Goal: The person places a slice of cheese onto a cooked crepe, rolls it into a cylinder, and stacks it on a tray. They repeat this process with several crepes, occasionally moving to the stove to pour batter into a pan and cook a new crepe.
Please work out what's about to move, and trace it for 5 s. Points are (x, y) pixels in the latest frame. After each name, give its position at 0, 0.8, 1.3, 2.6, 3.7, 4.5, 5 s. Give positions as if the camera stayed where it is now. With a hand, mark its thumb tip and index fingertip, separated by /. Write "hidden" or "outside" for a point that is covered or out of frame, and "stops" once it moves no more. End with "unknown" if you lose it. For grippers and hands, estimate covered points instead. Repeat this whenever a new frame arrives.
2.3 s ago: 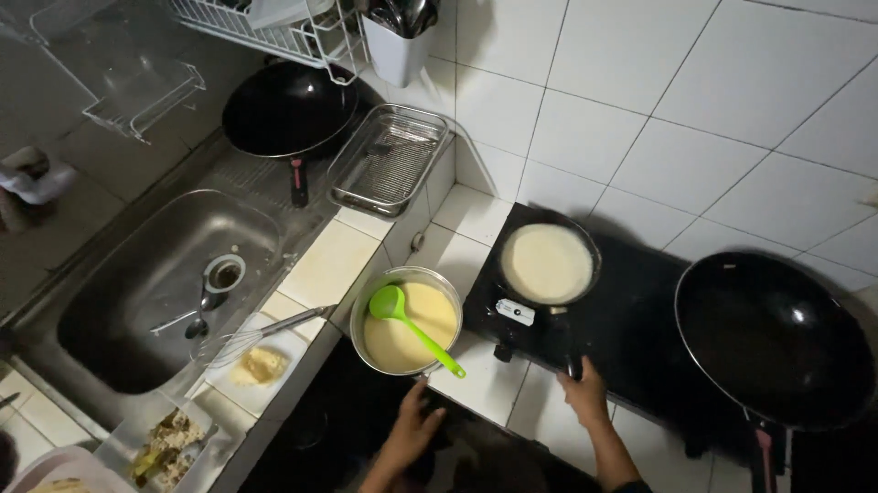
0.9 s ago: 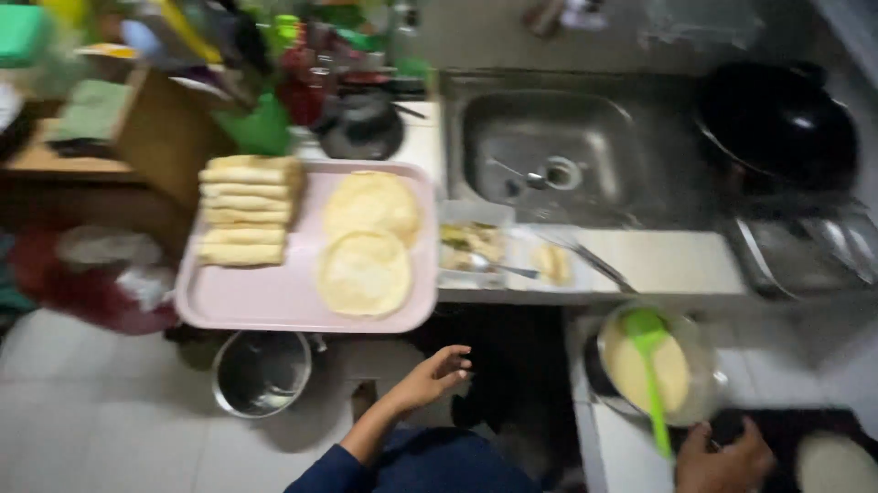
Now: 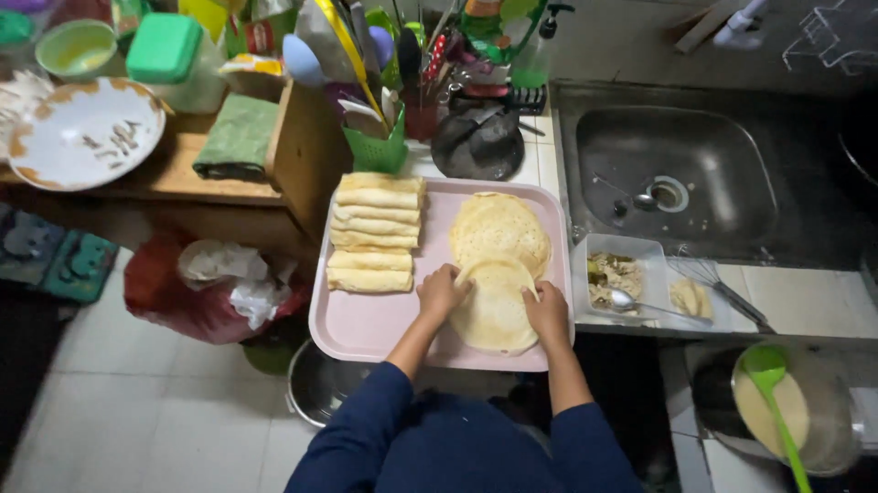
rolled crepe: (369, 281) (369, 281) (369, 281) (367, 296) (378, 266) (370, 248) (375, 248)
left hand: (472, 283)/(457, 276) (464, 287)/(454, 273) (386, 309)/(381, 289) (364, 317)/(357, 276) (354, 278)/(364, 252) (361, 257)/(366, 239) (365, 269)/(355, 267)
right hand: (522, 289)/(532, 287) (536, 290)/(547, 271) (511, 304)/(509, 292) (385, 313)/(381, 287) (382, 286)/(380, 257) (382, 265)/(372, 245) (449, 265)/(441, 250)

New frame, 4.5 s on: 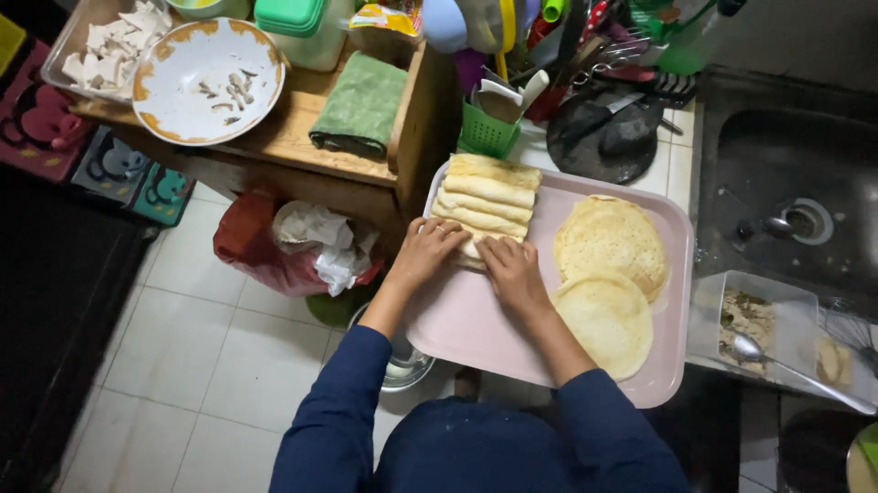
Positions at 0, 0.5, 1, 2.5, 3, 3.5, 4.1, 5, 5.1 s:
pale round crepe: (602, 325) (602, 325) (602, 325) (602, 333) (581, 295) (542, 320) stops
left hand: (458, 253)/(467, 235) (466, 271)/(454, 265) (470, 274)/(453, 274) (584, 314)/(573, 303) (547, 331)/(541, 321) (487, 327)/(490, 307) (575, 257)/(571, 234) (613, 231)/(600, 207) (620, 227)/(607, 202)
right hand: (482, 267)/(476, 245) (558, 280)/(552, 263) (590, 314)/(579, 301) (646, 326)/(645, 317) (621, 339)/(622, 324) (597, 350)/(598, 336) (653, 275)/(672, 259) (643, 248)/(665, 236) (649, 250)/(673, 239)

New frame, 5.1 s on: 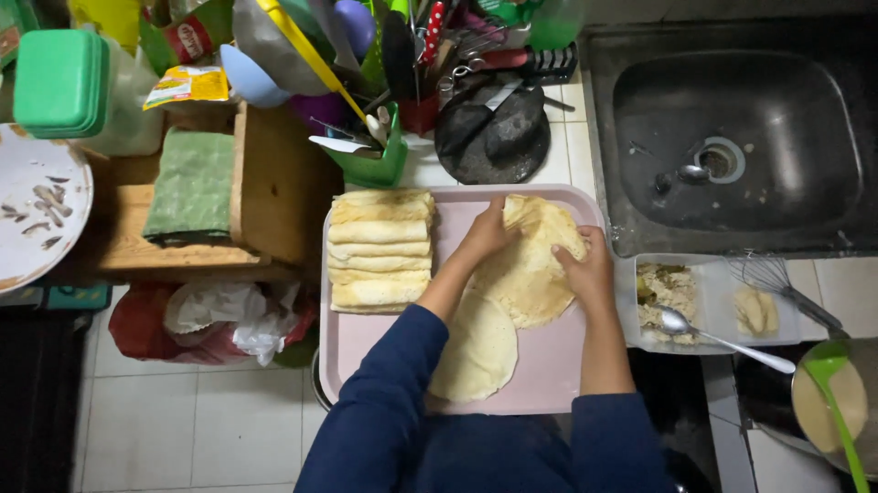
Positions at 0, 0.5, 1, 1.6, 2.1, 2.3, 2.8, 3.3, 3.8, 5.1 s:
left hand: (525, 230)/(509, 205) (508, 233)/(484, 207) (432, 390)/(431, 358) (450, 418)/(450, 391) (449, 395)/(450, 389) (451, 410)/(453, 401) (426, 340)/(414, 328) (432, 342)/(429, 335) (429, 348)/(425, 339) (476, 396)/(480, 359)
right hand: (558, 249)/(579, 230) (558, 250)/(592, 224) (513, 356)/(525, 351) (522, 353)/(524, 345) (521, 353)/(521, 339) (518, 361)/(514, 348) (508, 335)/(506, 324) (453, 303)/(449, 299) (463, 317)/(455, 312) (490, 389)/(488, 368)

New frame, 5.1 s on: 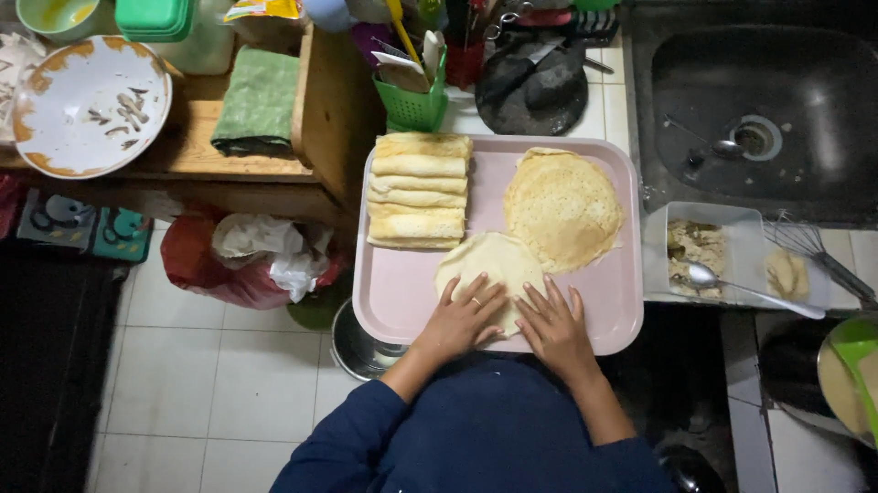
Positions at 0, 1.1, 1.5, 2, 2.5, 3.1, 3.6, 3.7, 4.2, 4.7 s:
pinch of shredded filling: hidden hidden hidden (710, 258) (530, 300) hidden hidden hidden hidden (490, 315)
left hand: (500, 332)/(506, 297) (541, 295)/(550, 273) (530, 310)/(535, 288) (517, 318)/(520, 295) (464, 311)/(466, 288) (481, 318)/(481, 308) (482, 321)/(480, 309) (481, 320)/(480, 311) (502, 312)/(513, 292) (561, 304)/(577, 284)
right hand: (515, 321)/(514, 302) (676, 283)/(670, 265) (671, 278)/(657, 261) (709, 268)/(704, 249) (541, 304)/(528, 290) (495, 314)/(494, 310) (496, 319)/(499, 311) (497, 315)/(500, 312) (605, 294)/(594, 294) (684, 278)/(671, 263)

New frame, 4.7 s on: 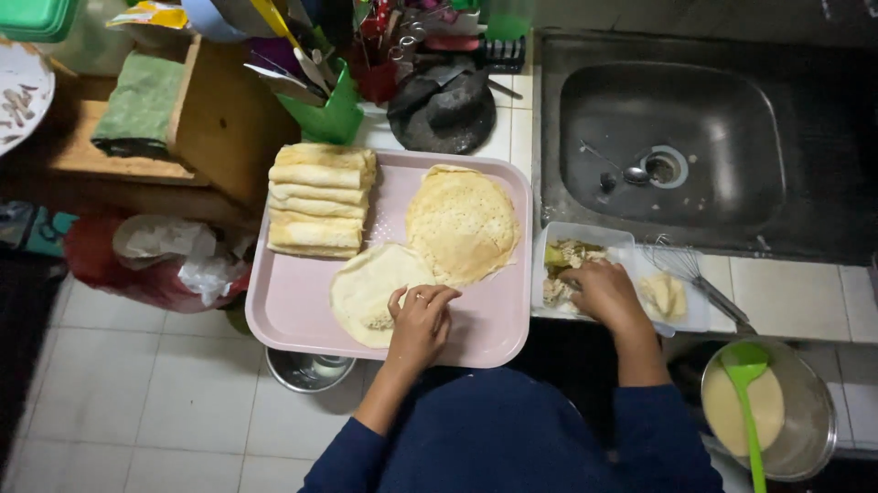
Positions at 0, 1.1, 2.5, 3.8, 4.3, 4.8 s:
left hand: (445, 315)/(458, 296) (435, 332)/(442, 312) (370, 335)/(365, 319) (376, 324)/(382, 313) (363, 328)/(366, 316) (373, 333)/(375, 316)
right hand: (573, 295)/(564, 280) (569, 291)/(570, 284) (417, 318)/(413, 309) (398, 326)/(392, 314) (403, 325)/(397, 318) (394, 330)/(393, 318)

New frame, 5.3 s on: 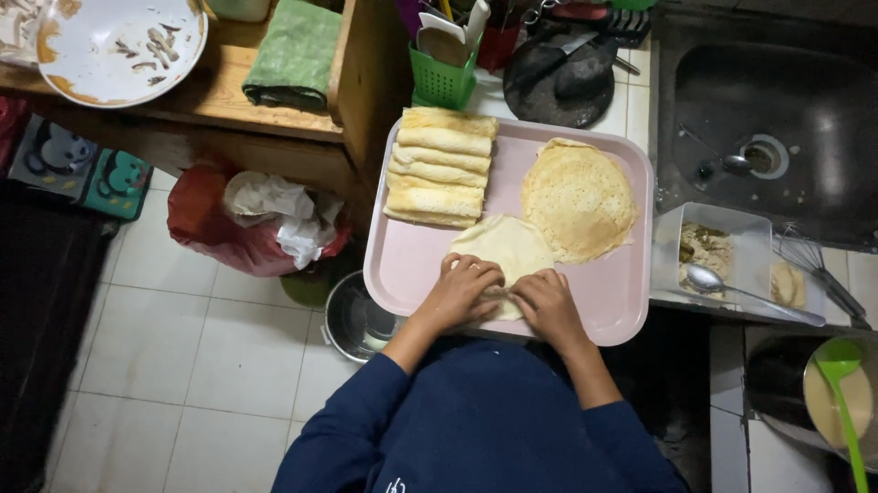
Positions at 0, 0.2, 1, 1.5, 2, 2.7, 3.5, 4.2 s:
pinch of shredded filling: hidden hidden hidden hidden hidden hidden (713, 269) (484, 286)
left hand: (492, 303)/(496, 284) (480, 297)/(487, 288) (474, 308)/(481, 292) (459, 305)/(460, 297) (471, 305)/(478, 291) (656, 312)/(688, 281) (643, 302)/(664, 276) (446, 301)/(450, 272)
right hand: (512, 296)/(511, 292) (514, 294)/(513, 292) (523, 306)/(519, 301) (533, 318)/(531, 313) (657, 301)/(654, 297) (686, 280)/(682, 272) (717, 274)/(718, 264) (485, 285)/(486, 278)

